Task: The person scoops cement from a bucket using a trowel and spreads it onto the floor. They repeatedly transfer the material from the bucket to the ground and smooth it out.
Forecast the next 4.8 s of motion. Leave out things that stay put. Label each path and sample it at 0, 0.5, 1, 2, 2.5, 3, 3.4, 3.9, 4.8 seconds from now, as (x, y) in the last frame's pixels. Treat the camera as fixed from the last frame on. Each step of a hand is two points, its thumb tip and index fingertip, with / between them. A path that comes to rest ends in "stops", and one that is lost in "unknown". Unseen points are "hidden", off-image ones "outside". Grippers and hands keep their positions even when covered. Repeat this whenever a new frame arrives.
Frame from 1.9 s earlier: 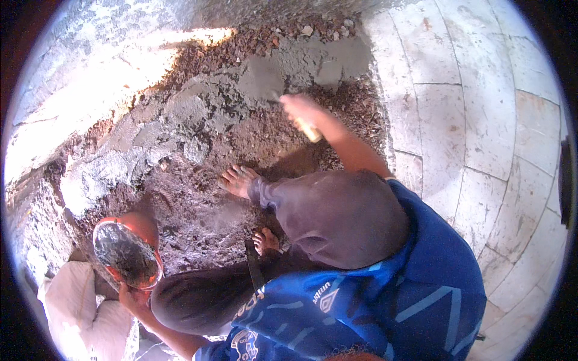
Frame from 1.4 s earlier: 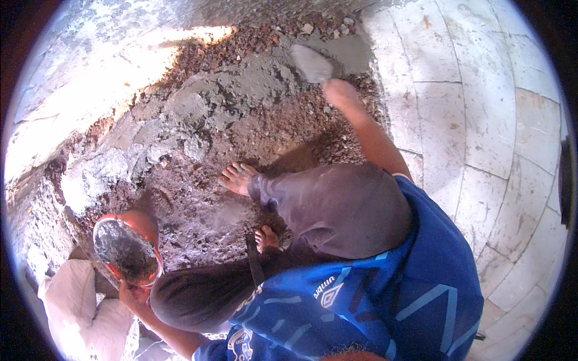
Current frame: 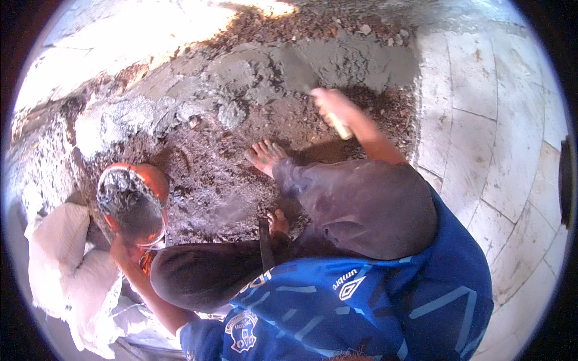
metal trowel with wooden handle: (301, 75) (245, 74) (327, 61) (411, 71) (365, 73) (414, 74) (414, 55) (162, 122) (160, 151)
orange bucket of cement: (133, 203) (135, 199) (132, 204) (129, 200) (127, 205) (129, 202) (131, 202) (145, 173) (143, 172)
left hand: (118, 230)/(127, 229) (125, 232)/(126, 234) (116, 232)/(126, 230) (119, 236)/(128, 234) (119, 236)/(126, 234) (114, 230)/(120, 226) (113, 227)/(117, 223) (117, 197)/(122, 202) (111, 196)/(118, 199)
right hand: (313, 92)/(319, 106) (264, 91)/(273, 93) (338, 87)/(341, 96) (404, 83)/(401, 88) (377, 92)/(379, 100) (409, 91)/(415, 95) (407, 76)/(414, 82) (196, 112)/(200, 101) (166, 126)/(175, 121)

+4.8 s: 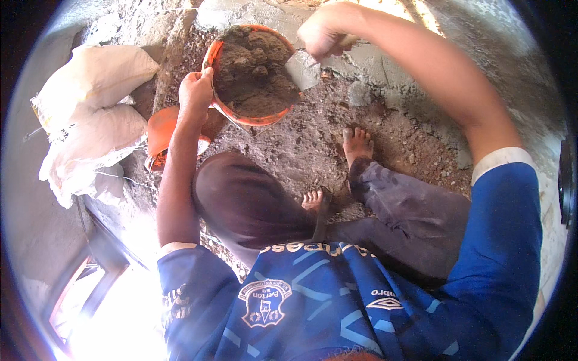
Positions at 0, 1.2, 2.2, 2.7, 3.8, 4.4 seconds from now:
metal trowel with wooden handle: (303, 69) (328, 54) (506, 190) (488, 172) (489, 178) (463, 155)
orange bucket of cement: (253, 75) (242, 72) (204, 85) stops
left hand: (208, 70)/(209, 78) (199, 64)/(203, 71) (167, 92)/(178, 92) stops
right hand: (327, 56)/(336, 59) (362, 76)/(359, 72) (487, 201)/(491, 205) (485, 186)/(479, 188) (483, 192)/(477, 195) (463, 174)/(455, 178)

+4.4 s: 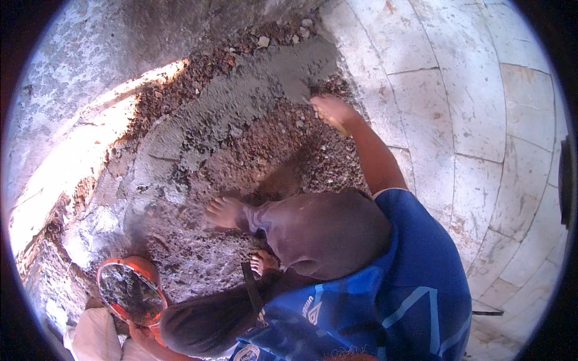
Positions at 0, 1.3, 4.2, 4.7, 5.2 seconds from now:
metal trowel with wooden handle: (296, 88) (292, 77) (326, 62) (324, 60) (290, 75)
right hand: (315, 99)/(316, 108) (298, 95)/(299, 101) (332, 75)/(331, 81) (327, 74)/(329, 83) (301, 90)/(306, 100)

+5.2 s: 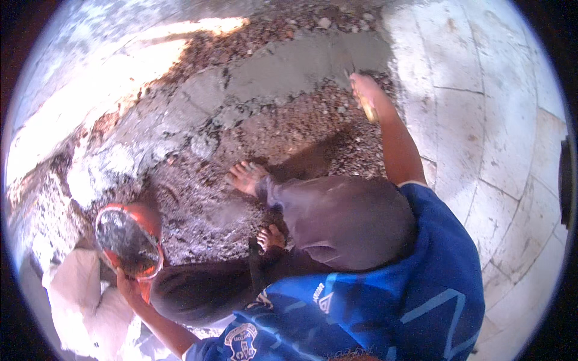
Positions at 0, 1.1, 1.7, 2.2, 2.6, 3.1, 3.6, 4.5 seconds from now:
metal trowel with wooden handle: (343, 60) (111, 153) (139, 216) (144, 210) (147, 230) (104, 125) (135, 127) (184, 81)
orange bucket of cement: (129, 239) (137, 226) (133, 217) (132, 215) (132, 216) (140, 234) (139, 233) (135, 234)
cement-covered stone: hidden hidden hidden hidden hidden (82, 157) (123, 153) (132, 135)
left hand: (118, 268)/(122, 260) (122, 257)/(129, 258) (115, 238)/(122, 242) (113, 240)/(121, 240) (114, 241)/(123, 242) (129, 264)/(135, 259) (127, 263)/(134, 258) (116, 145)/(116, 147)
right hand: (351, 77)/(353, 87) (136, 140)/(139, 124) (145, 201)/(148, 193) (145, 195)/(145, 177) (151, 210)/(159, 199) (136, 121)/(135, 103) (157, 121)/(169, 114) (212, 88)/(226, 91)

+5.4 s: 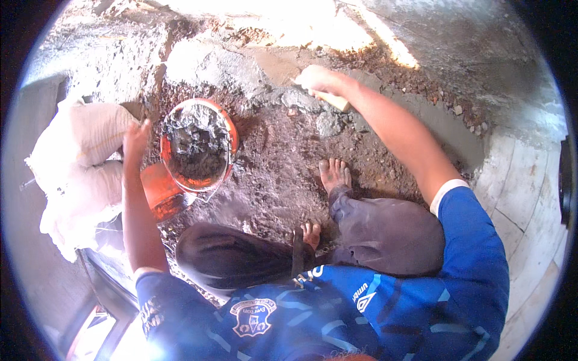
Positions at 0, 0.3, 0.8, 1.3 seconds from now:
metal trowel with wooden handle: (283, 71) (263, 80) (366, 95) (277, 81)
left hand: (147, 122)/(141, 128) (160, 158)/(163, 162) (159, 158)/(168, 161) (160, 157)/(169, 161)
right hand: (296, 81)/(305, 90) (294, 99)/(296, 96) (381, 119)/(381, 130) (297, 100)/(302, 100)

